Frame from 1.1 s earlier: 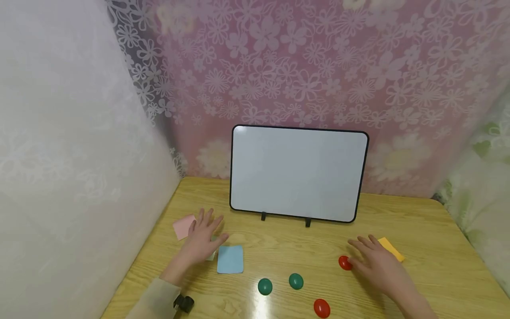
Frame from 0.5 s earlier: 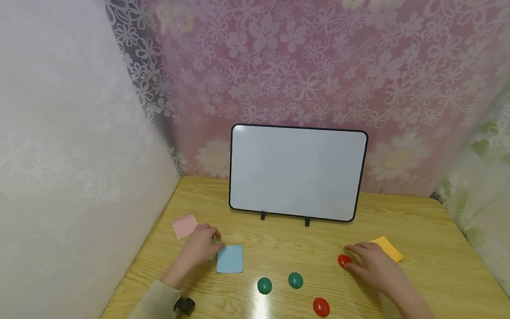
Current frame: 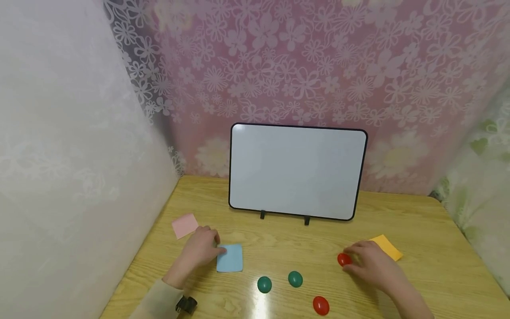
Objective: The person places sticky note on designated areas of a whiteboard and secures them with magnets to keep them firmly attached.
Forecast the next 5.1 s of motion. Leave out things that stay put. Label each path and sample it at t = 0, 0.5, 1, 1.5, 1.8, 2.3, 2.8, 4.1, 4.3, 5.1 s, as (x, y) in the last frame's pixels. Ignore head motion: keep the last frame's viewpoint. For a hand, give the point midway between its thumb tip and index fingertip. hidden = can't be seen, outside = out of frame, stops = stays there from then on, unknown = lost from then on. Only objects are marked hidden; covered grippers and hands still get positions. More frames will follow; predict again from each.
blue sticky note: (229, 258) (229, 258) (229, 258) (230, 257) (231, 257) (230, 257) (229, 257) (230, 255) (230, 252) (234, 235)
red round magnet: (344, 260) (345, 259) (344, 259) (344, 259) (344, 259) (344, 259) (342, 259) (342, 260) (342, 260) (337, 250)
left hand: (227, 248) (228, 248) (227, 251) (227, 251) (227, 251) (228, 249) (228, 247) (231, 240) (231, 237) (232, 223)
right hand: (347, 260) (348, 263) (347, 261) (348, 260) (348, 260) (347, 259) (347, 259) (346, 261) (345, 262) (339, 251)

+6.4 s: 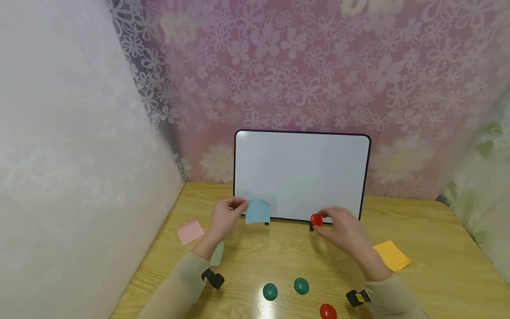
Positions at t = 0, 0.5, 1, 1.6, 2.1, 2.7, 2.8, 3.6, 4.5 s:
blue sticky note: (258, 212) (261, 204) (264, 203) (262, 203) (261, 202) (263, 197) (263, 196) (264, 189) (263, 184)
red round magnet: (316, 220) (306, 213) (301, 210) (300, 209) (299, 208) (289, 200) (288, 200) (278, 189) (271, 183)
left hand: (253, 203) (256, 195) (259, 194) (258, 193) (257, 193) (258, 187) (259, 186) (261, 179) (260, 175)
right hand: (321, 222) (311, 216) (307, 212) (305, 211) (304, 210) (295, 203) (294, 201) (284, 191) (277, 185)

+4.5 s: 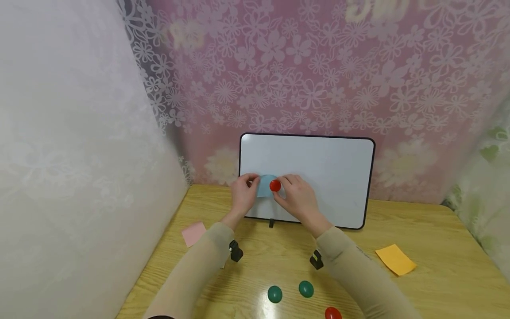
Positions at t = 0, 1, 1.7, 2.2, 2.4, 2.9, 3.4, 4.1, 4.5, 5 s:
blue sticky note: (267, 186) (266, 177) (265, 173) (266, 169) stops
red round magnet: (275, 185) (272, 171) (270, 164) (271, 161) (272, 160) (273, 159) (274, 157) (272, 156) stops
left hand: (265, 177) (264, 167) (264, 163) (264, 159) stops
right hand: (281, 187) (278, 172) (277, 164) (277, 162) (278, 161) (279, 160) (281, 158) (279, 156) stops

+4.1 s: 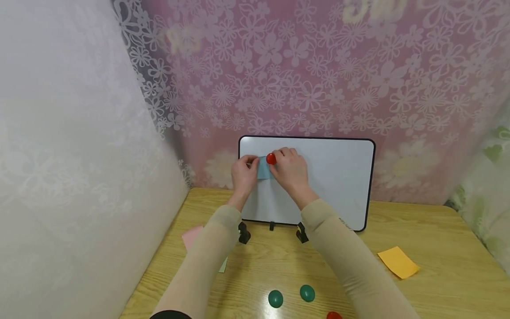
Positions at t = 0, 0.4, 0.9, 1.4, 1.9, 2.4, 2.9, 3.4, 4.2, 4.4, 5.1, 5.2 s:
left hand: (264, 158) (264, 159) (264, 160) (263, 159) (263, 159) (262, 159) (257, 164) (265, 186) (274, 217) (275, 225) (266, 240) (262, 242)
right hand: (278, 159) (276, 158) (276, 158) (275, 158) (277, 157) (278, 159) (282, 172) (290, 188) (301, 218) (305, 228) (321, 252) (323, 255)

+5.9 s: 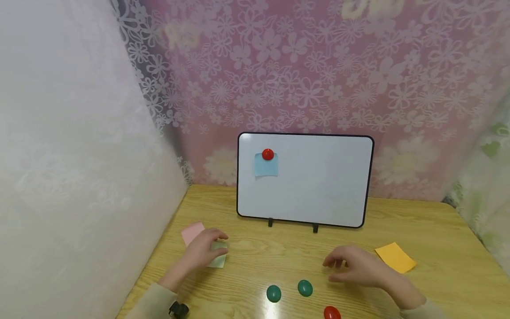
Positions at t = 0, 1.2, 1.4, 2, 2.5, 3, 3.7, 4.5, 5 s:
left hand: (234, 244) (218, 243) (218, 245) (216, 245) stops
right hand: (330, 272) (333, 299) (333, 301) (330, 309) stops

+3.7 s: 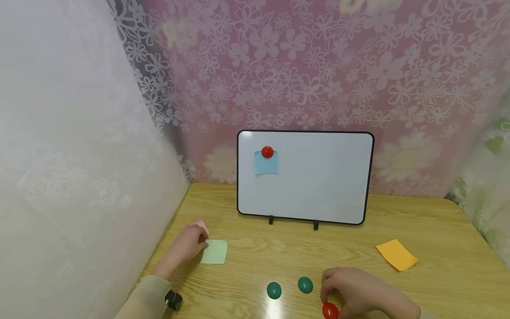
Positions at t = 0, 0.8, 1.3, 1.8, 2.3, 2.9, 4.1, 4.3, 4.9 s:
light green sticky note: (214, 252) (214, 251) (214, 251) (214, 250) (218, 244) (222, 236) (233, 231) (237, 231) (246, 231)
red round magnet: (331, 311) (331, 309) (331, 307) (330, 304) (333, 295) (335, 275) (332, 265) (330, 264) (329, 262)
left hand: (214, 242) (214, 241) (214, 241) (213, 239) (214, 234) (217, 228) (228, 221) (232, 220) (240, 220)
right hand: (333, 311) (334, 311) (334, 307) (333, 303) (337, 294) (340, 275) (337, 266) (336, 265) unknown

